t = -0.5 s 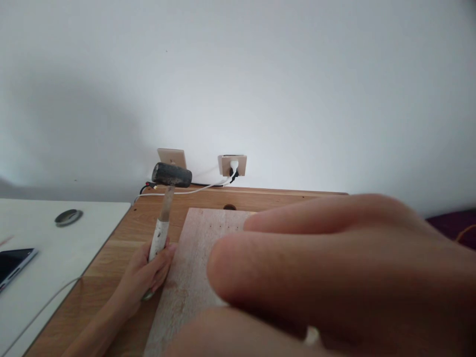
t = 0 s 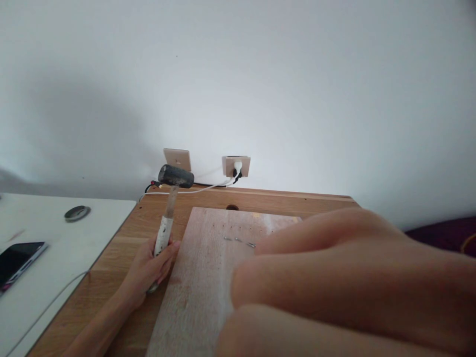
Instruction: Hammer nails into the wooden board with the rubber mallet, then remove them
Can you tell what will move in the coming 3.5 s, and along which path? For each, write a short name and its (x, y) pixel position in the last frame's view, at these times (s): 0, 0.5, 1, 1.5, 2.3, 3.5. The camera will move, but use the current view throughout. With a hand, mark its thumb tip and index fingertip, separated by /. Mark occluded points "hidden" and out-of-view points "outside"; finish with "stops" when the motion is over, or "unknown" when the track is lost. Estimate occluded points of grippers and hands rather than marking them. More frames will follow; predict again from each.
rubber mallet with white handle: hidden (169, 220) (181, 225) (172, 228) (175, 229) (180, 241)

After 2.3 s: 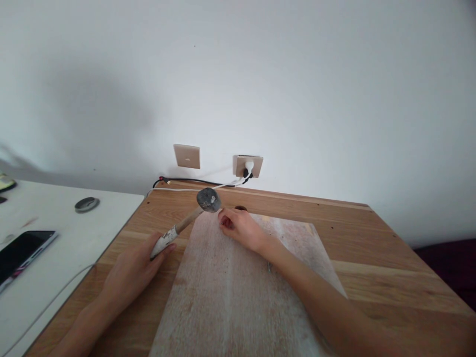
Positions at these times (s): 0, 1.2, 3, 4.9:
rubber mallet with white handle: (181, 226) (187, 239) (197, 240) (208, 239)
left hand: (169, 245)/(167, 246) (175, 258)/(169, 262) (184, 258)/(179, 262) (195, 258)/(188, 264)
right hand: (224, 227)/(220, 225) (246, 232)/(241, 225) (258, 240)/(253, 234) (259, 236)/(257, 233)

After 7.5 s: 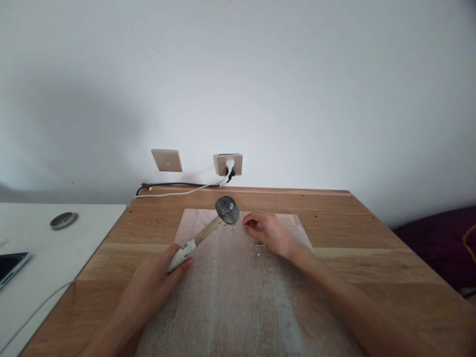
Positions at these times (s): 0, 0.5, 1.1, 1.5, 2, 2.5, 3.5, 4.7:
rubber mallet with white handle: (199, 238) (200, 239) (216, 240) (211, 234) (213, 238) (225, 238) (222, 238) (239, 237)
left hand: (188, 259)/(184, 264) (189, 259)/(185, 264) (203, 259)/(196, 265) (201, 256)/(195, 264) (202, 258)/(197, 265) (211, 258)/(204, 264) (211, 257)/(204, 263) (228, 255)/(221, 259)
right hand: (249, 227)/(244, 228) (248, 229)/(243, 230) (262, 239)/(261, 238) (266, 231)/(260, 234) (259, 230)/(254, 234) (261, 230)/(258, 219) (282, 232)/(275, 234) (288, 229)/(282, 218)

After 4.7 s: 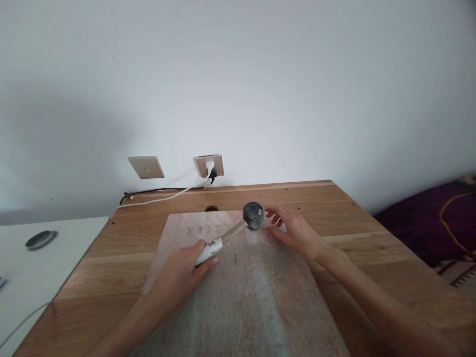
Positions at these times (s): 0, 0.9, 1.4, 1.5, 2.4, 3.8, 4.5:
wooden board: (226, 290) (226, 290) (226, 290) (226, 290) (226, 290) (227, 291) (345, 269)
rubber mallet with white handle: (225, 237) (218, 236) (221, 235) (222, 235) (238, 236) (274, 282) (274, 282)
small metal nail: (236, 259) (268, 224) (264, 227) (264, 227) hidden (270, 230) (270, 230)
left hand: (212, 257)/(206, 261) (206, 257)/(201, 264) (210, 258)/(203, 264) (211, 257)/(204, 264) (227, 256)/(222, 261) (144, 336)/(150, 300) (308, 336)/(303, 283)
right hand: (271, 225)/(265, 215) (270, 223)/(266, 225) (267, 227)/(263, 227) (268, 227)/(263, 227) (290, 231)/(288, 210) (308, 345)/(299, 309) unknown

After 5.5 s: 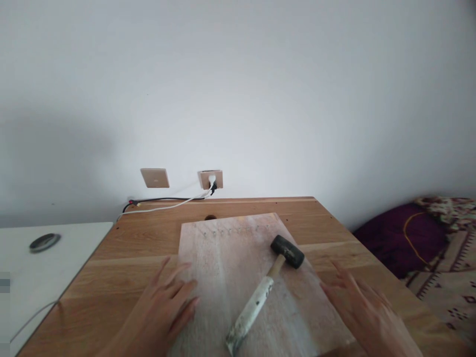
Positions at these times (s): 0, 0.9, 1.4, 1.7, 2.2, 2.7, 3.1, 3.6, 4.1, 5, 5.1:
wooden board: (245, 283) (235, 287) stops
left hand: (192, 299)/(200, 293) (200, 237)/(204, 238) (204, 232)/(206, 234) (208, 234)/(212, 241) (214, 229)/(213, 235) (213, 231)/(213, 238) (217, 233)/(220, 240) (222, 236)/(218, 240) (233, 220)/(230, 223) unknown
right hand: (347, 300)/(320, 285) (255, 227)/(257, 222) (250, 231)/(251, 227) (249, 229)/(251, 227) (239, 230)/(242, 230) (233, 228)/(233, 232) (223, 238)/(226, 235) (242, 225)/(235, 228) (237, 221)/(230, 222) (256, 225)/(253, 223) (247, 227)/(243, 223)

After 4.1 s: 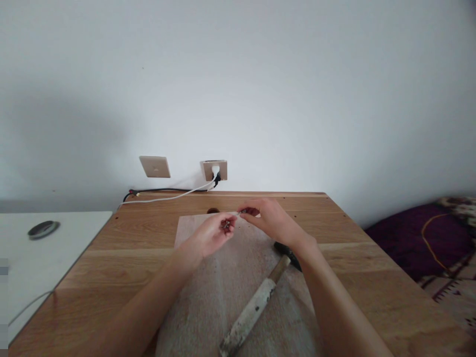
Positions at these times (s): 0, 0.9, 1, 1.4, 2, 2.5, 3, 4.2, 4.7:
wooden board: (238, 288) (238, 288) (238, 288) (238, 288) (238, 288) (238, 288) (238, 288) (242, 285) (200, 285)
right hand: (241, 216)/(233, 216) (262, 220)/(258, 218) (252, 222)/(247, 218) (253, 216)/(248, 206) (252, 218)/(245, 207) (252, 219)/(244, 207) (252, 219)/(244, 207) (321, 282)/(315, 273) (275, 294)/(272, 268)

